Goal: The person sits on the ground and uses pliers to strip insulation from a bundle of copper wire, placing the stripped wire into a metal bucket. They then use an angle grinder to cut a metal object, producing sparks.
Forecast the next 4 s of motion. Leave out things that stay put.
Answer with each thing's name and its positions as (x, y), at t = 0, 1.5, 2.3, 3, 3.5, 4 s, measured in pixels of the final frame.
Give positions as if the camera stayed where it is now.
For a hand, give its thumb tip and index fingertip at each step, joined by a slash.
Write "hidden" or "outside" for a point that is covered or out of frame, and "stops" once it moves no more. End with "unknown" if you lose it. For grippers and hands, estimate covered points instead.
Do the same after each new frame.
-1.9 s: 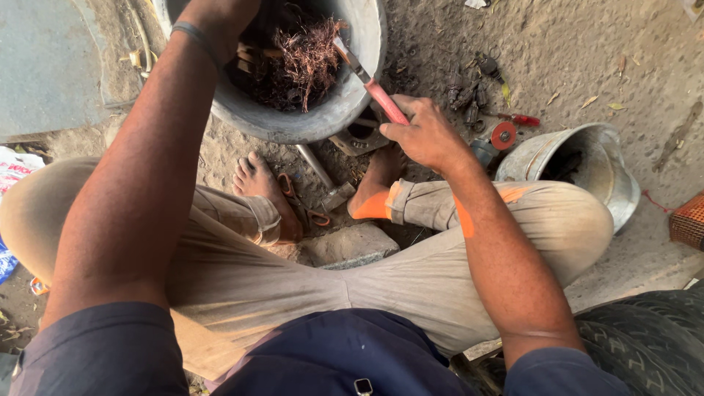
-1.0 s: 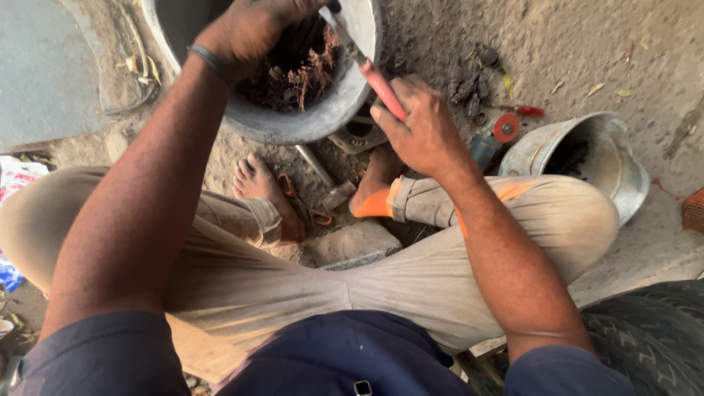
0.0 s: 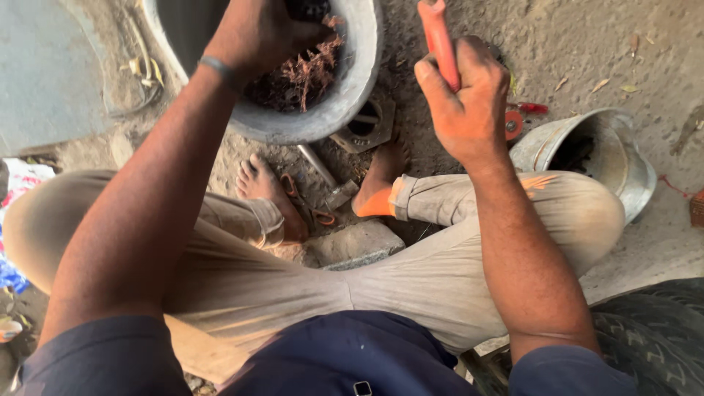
red-handled pliers: (436, 27) (373, 56) (361, 57) (474, 23) (438, 42) (435, 17)
wide grey metal basin: (266, 53) (266, 53) (266, 53) (266, 53) (266, 53) (271, 4)
small motor armature: hidden (301, 15) (299, 16) outside (316, 7) hidden
left hand: (323, 37)/outside outside outside (318, 14)/outside (339, 38)/(330, 1) (350, 116)/(346, 125)
right hand: (420, 69)/(435, 72) (390, 95)/(413, 92) (376, 97)/(393, 85) (433, 60)/(462, 54) (401, 76)/(422, 76) (402, 82)/(429, 57)

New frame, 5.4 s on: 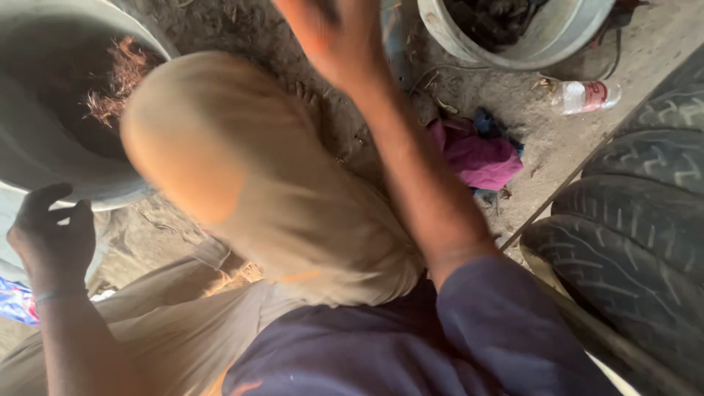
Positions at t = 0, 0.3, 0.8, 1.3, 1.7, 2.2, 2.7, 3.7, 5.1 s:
red-handled pliers: hidden (320, 119) (347, 141) (350, 145) (338, 150) (350, 149) stops
wide grey metal basin: (66, 99) (97, 79) (123, 56) (133, 68) (123, 71) (111, 75) (98, 79) (89, 92) (100, 102)
tangle of copper wire: (119, 82) (132, 67) (134, 59) (138, 67) (133, 64) (127, 61) (121, 58) (131, 89) (129, 95)
left hand: (81, 207)/(71, 195) (111, 219)/(100, 217) (152, 202)/(134, 185) (160, 195)/(137, 181) (159, 195)/(141, 174) (159, 192)/(143, 180) (154, 187)/(147, 181) (158, 181)/(147, 172) (126, 127)/(131, 126)
right hand: (273, 8)/(312, 28) (325, 148)/(331, 137) (345, 169)/(353, 151) (362, 151)/(377, 141) (338, 157)/(346, 147) (350, 124)/(357, 116) (371, 118)/(385, 109) (370, 116)/(387, 106) unknown

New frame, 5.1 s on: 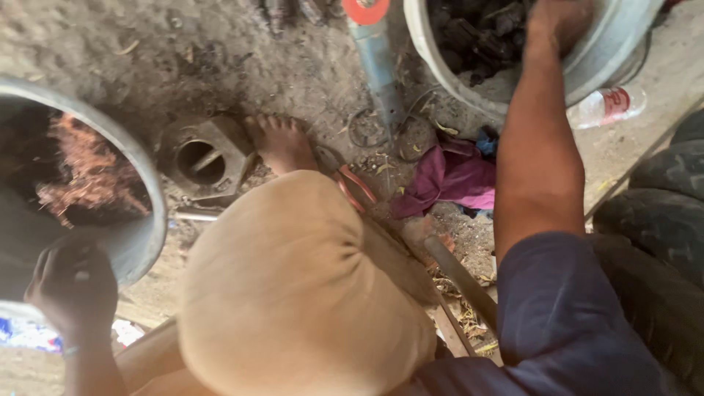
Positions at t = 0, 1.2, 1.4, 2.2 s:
angle grinder with red disc: (376, 61) (389, 30) (379, 29) (379, 69)
wide grey metal basin: (55, 192) (138, 209) stops
tangle of copper wire: (88, 171) (133, 178) stops

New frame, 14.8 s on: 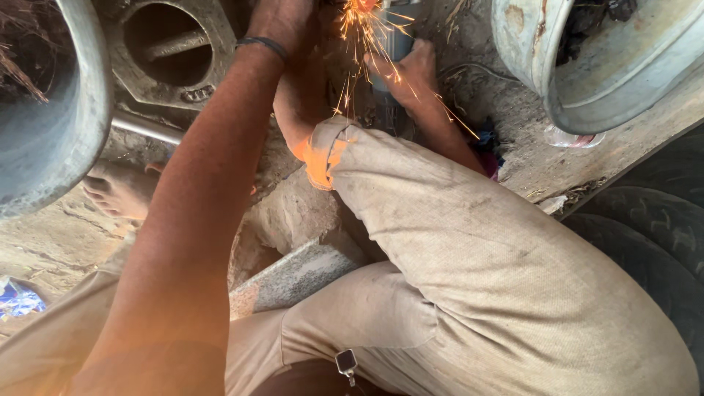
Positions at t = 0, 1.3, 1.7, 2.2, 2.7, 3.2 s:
angle grinder with red disc: (391, 38) (390, 45) (420, 46) (431, 29) (419, 34) (418, 38)
right hand: (353, 46)/(384, 33) (362, 69)/(382, 51) (392, 55)/(403, 45) outside outside (419, 31)/(407, 14)

